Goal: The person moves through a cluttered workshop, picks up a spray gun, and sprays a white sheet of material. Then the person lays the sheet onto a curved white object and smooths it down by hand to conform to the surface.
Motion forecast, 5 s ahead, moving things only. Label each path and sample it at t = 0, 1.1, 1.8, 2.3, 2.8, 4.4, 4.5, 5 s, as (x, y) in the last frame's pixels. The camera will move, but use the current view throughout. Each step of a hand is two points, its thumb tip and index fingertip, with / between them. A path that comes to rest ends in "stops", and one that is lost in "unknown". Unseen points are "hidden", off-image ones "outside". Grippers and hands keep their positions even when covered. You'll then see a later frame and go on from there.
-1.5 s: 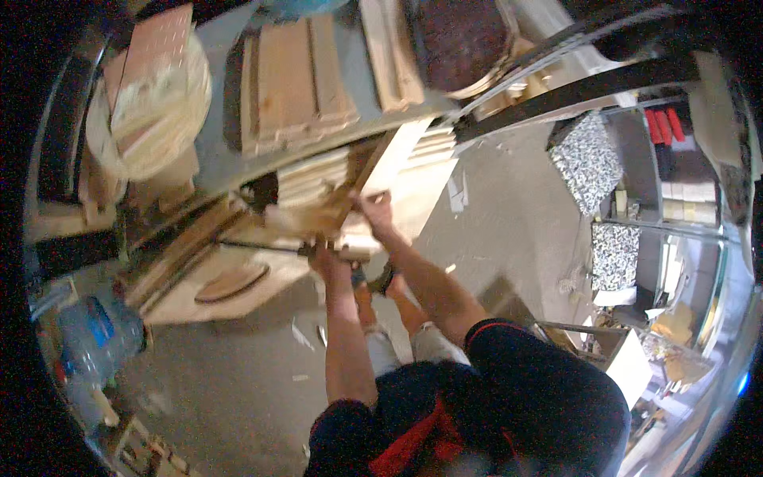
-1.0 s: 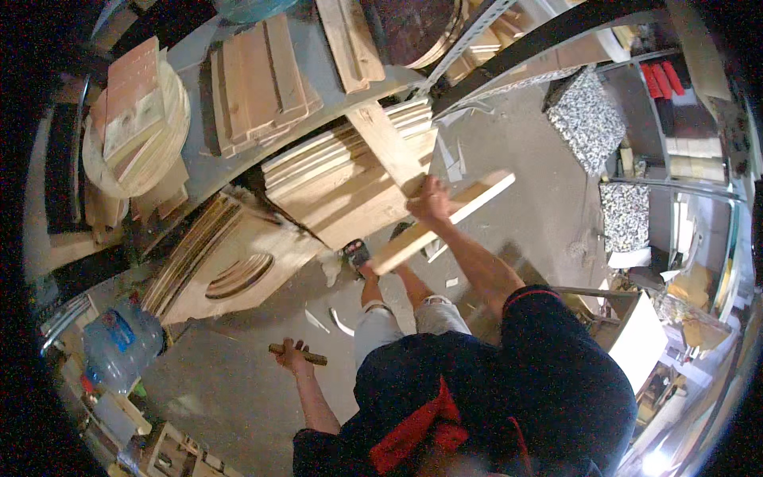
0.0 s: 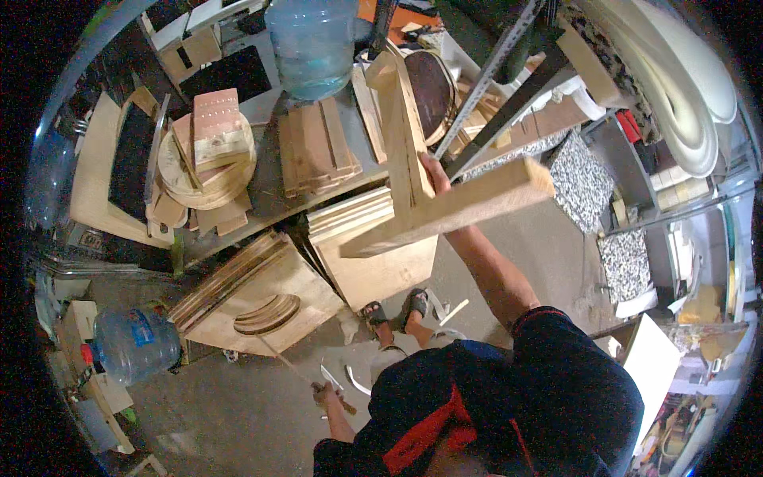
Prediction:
wooden frame with crossbar: (411, 185) (384, 98) (377, 114) (385, 144) stops
long knife with wooden handle: (308, 380) (342, 389) (344, 396) (338, 381) (336, 344) (477, 285) (480, 281) (474, 279)
left hand: (327, 381)/(322, 386) (365, 392)/(361, 395) (365, 400)/(359, 408) (356, 380)/(348, 382) (347, 355)/(340, 363) (482, 294)/(461, 287) (487, 289)/(466, 283) (478, 288)/(457, 281)
right hand: (425, 160)/(402, 164) (383, 74)/(403, 83) (363, 103)/(394, 94) (439, 214)/(442, 191) (544, 350)/(548, 354) (505, 433)/(500, 438) (488, 438)/(484, 444) (508, 423)/(502, 428)

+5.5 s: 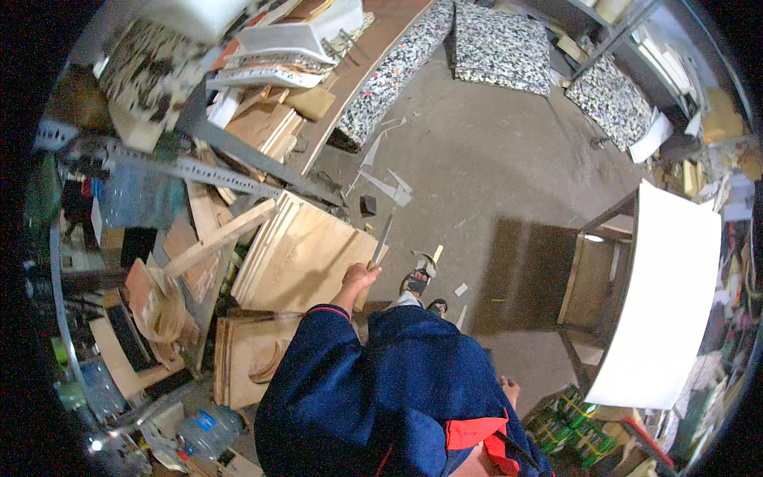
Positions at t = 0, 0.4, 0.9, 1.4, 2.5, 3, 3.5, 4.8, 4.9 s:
long knife with wooden handle: (376, 258) (360, 281) (346, 328) (322, 333) (327, 328) (329, 327) (326, 329) stops
left hand: (380, 270)/(364, 271) (368, 296)/(357, 297) (354, 337)/(339, 328) (328, 352)/(324, 349) (329, 344)/(323, 340) (331, 346)/(326, 344) (330, 346)/(322, 340) (328, 349)/(323, 348) (328, 350)/(323, 348)
right hand: (504, 375)/(502, 380) (525, 345)/(526, 351) (526, 323)/(530, 328) (493, 333)/(487, 330) (475, 355)/(474, 354) (475, 364)/(479, 363) (472, 363)/(475, 367) (452, 362)/(458, 361) (455, 360)/(457, 360)

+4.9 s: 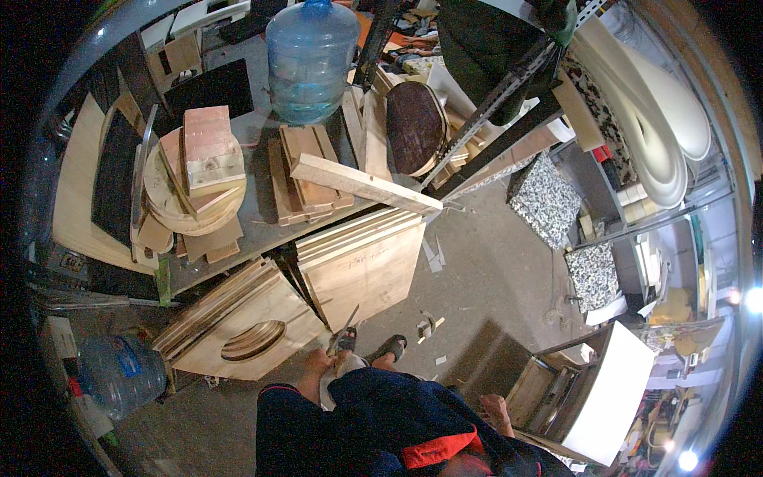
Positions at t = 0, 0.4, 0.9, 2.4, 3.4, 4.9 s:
long knife with wooden handle: (340, 335) (342, 335) (339, 333) (512, 336) outside outside
left hand: (336, 359)/(325, 355) (337, 358)/(327, 352) (338, 352)/(326, 346) (506, 344)/(494, 348) (613, 444)/(619, 440) (617, 435)/(617, 417)
right hand: (487, 396)/(481, 400) (482, 397)/(480, 400) (481, 400)/(477, 401) (484, 463)/(479, 466) outside outside

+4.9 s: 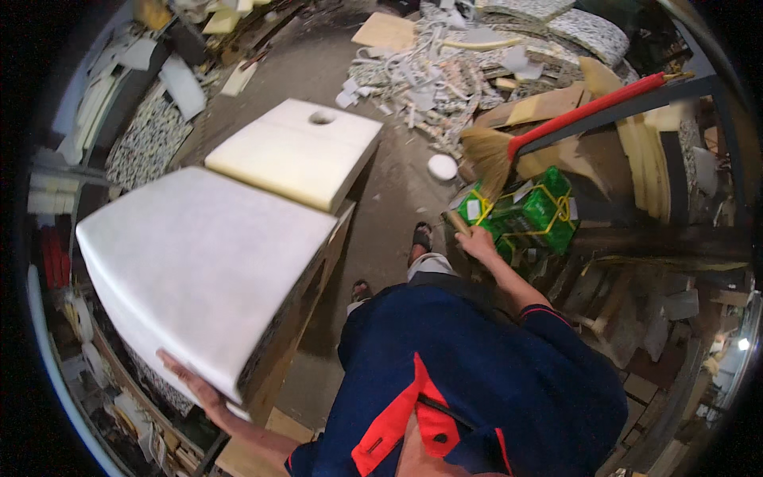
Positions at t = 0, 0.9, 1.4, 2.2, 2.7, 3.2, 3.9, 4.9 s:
long knife with wooden handle: (451, 216) (469, 126) (476, 81) (452, 39) outside outside outside outside
left hand: (172, 371)/(159, 350) (143, 201)/(139, 210) (269, 173)/(264, 184) (310, 96)/(313, 107) (255, 50)/(258, 59) (264, 35)/(264, 44) (262, 11)/(261, 18) (269, 10)/(270, 16)
right hand: (456, 234)/(468, 233) (480, 145)/(490, 150) (487, 92)/(496, 98) (459, 47)/(469, 50) outside outside outside outside

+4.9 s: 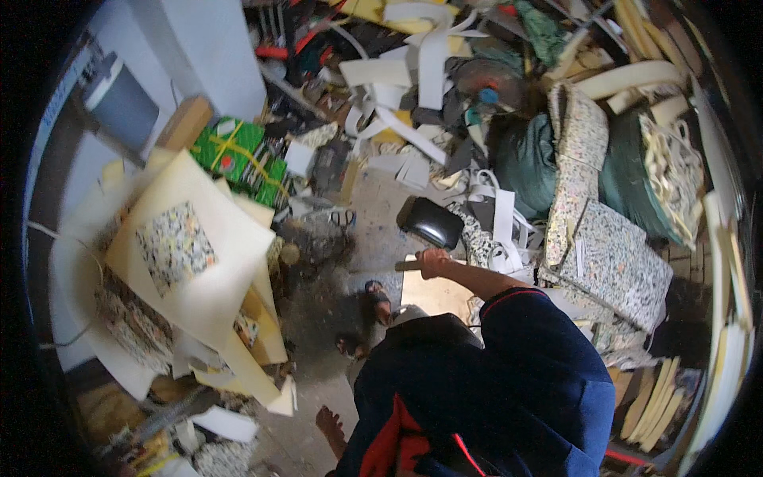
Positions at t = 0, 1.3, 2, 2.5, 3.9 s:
long knife with wooden handle: (399, 266) (320, 301) (293, 308) (297, 307) hidden
left hand: (321, 402)/(324, 401) (401, 371)/(381, 381) (401, 372)/(382, 383) (382, 369)/(367, 377) unknown
right hand: (428, 268)/(424, 262) (342, 305)/(339, 297) (313, 312)/(307, 300) (374, 315)/(377, 311) (439, 256)/(441, 256)

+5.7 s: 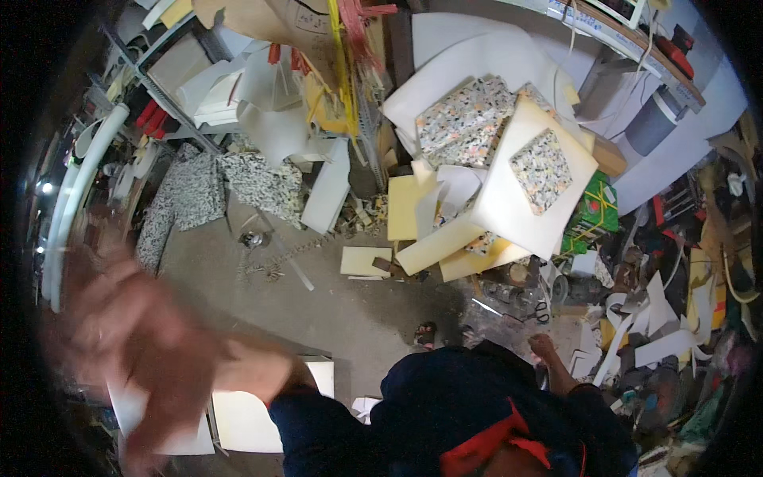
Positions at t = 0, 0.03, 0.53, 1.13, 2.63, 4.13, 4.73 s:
thin white foam sheet: (451, 193) (451, 193) (451, 193) (440, 154) (328, 301) (366, 352) (338, 279)
speckled foam slab: (465, 119) (465, 119) (465, 119) (465, 119) (465, 119) (500, 137) (471, 141)
left hand: (113, 355)/(95, 277) (165, 316)/(160, 261) (374, 420)/(372, 425) (302, 331)/(300, 330) (317, 330)/(322, 329) (371, 372)/(369, 372) (376, 298)/(365, 291)
right hand: (529, 341)/(531, 346) (528, 340)/(531, 343) (497, 249)/(498, 241) (487, 130)/(488, 128) (444, 154)/(478, 152) (529, 104)/(541, 113) (449, 211)/(445, 200)

